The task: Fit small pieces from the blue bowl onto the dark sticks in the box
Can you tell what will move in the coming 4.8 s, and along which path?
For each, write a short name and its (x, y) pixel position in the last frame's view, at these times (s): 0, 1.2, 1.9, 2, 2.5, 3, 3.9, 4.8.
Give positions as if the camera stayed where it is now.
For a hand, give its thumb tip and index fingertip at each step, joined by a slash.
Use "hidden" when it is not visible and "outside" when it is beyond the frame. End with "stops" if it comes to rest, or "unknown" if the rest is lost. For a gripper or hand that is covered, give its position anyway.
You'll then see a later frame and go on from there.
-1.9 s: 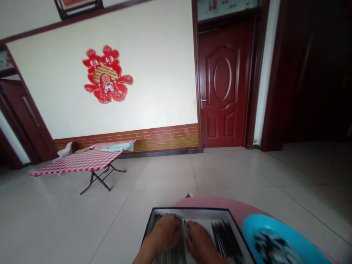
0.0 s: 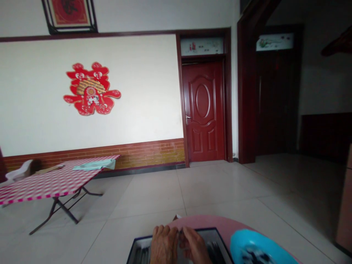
left hand: (174, 233)/(177, 235) (175, 236)/(178, 234) (174, 234)/(178, 237) (174, 235)/(178, 237) (176, 237)/(179, 236) (175, 239)/(179, 242) (177, 236)/(178, 238) (180, 240)/(183, 236)
right hand: (183, 227)/(179, 233) (183, 229)/(180, 236) (184, 228)/(181, 232) (184, 228)/(181, 237) (183, 228)/(182, 241) (183, 230)/(182, 241) (191, 229)/(189, 231) (201, 237)/(194, 234)

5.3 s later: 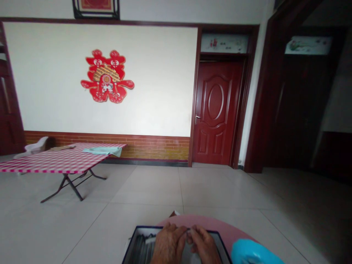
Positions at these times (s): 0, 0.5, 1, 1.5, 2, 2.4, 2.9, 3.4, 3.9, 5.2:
translucent gray pen barrel: (187, 231) (185, 234) hidden hidden hidden (159, 208) (178, 226) (186, 234) (187, 232) (192, 233)
left hand: (182, 235)/(187, 233) (183, 235)/(186, 237) (177, 233)/(182, 227) (176, 232)/(181, 226) (178, 237)/(184, 229) (163, 208)/(163, 204) (171, 216)/(171, 214) unknown
right hand: (192, 229)/(190, 233) (192, 239)/(186, 239) outside/(209, 260) outside (196, 250)/(190, 252) (184, 232)/(179, 232) (191, 226)/(189, 227) (191, 226)/(188, 224) (192, 227)/(190, 229) (198, 221)/(192, 221)

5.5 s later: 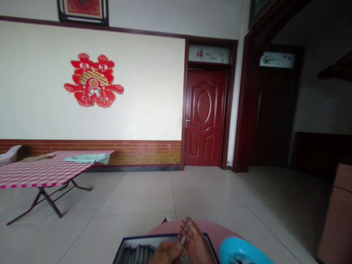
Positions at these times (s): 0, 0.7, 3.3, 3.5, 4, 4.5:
right hand: (191, 219)/(185, 218) outside/(248, 260) outside/(153, 259) outside/(154, 259) outside/(160, 253) outside/(165, 254)

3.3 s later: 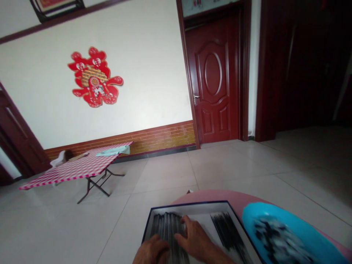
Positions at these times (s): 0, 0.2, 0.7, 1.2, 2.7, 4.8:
translucent gray pen barrel: hidden hidden hidden (186, 224) (189, 208) (189, 203)
right hand: (179, 235)/(180, 223) (182, 237)/(181, 222) (187, 232)/(186, 218) (193, 230)/(191, 218) (193, 218)/(189, 203) (192, 199)/(191, 204)

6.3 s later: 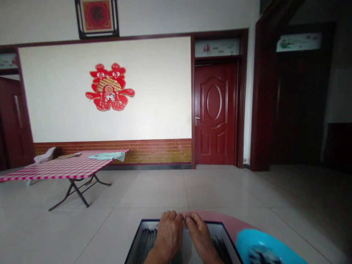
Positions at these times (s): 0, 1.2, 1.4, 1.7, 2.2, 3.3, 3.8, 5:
left hand: (180, 221)/(183, 223) (180, 223)/(182, 226) (179, 224)/(182, 227) (179, 224)/(182, 227) (179, 224)/(181, 228) (181, 224)/(184, 225) (179, 222)/(181, 224) (185, 229)/(188, 230)
right hand: (187, 216)/(185, 218) (186, 216)/(185, 225) (186, 215)/(184, 224) (186, 216)/(184, 226) (186, 216)/(184, 229) (187, 223)/(185, 221) (191, 216)/(187, 213) (193, 227)/(189, 229)

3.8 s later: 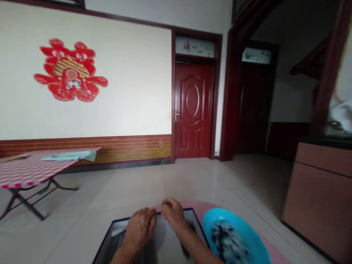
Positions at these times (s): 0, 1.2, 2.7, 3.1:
translucent gray pen barrel: (157, 213) (163, 214) hidden (145, 222)
left hand: (155, 214)/(157, 216) (160, 219)/(164, 220) (155, 218)/(162, 201) (140, 195)/(142, 194)
right hand: (166, 207)/(162, 205) (168, 217)/(164, 219) (181, 221)/(179, 224) (159, 209)/(155, 216)

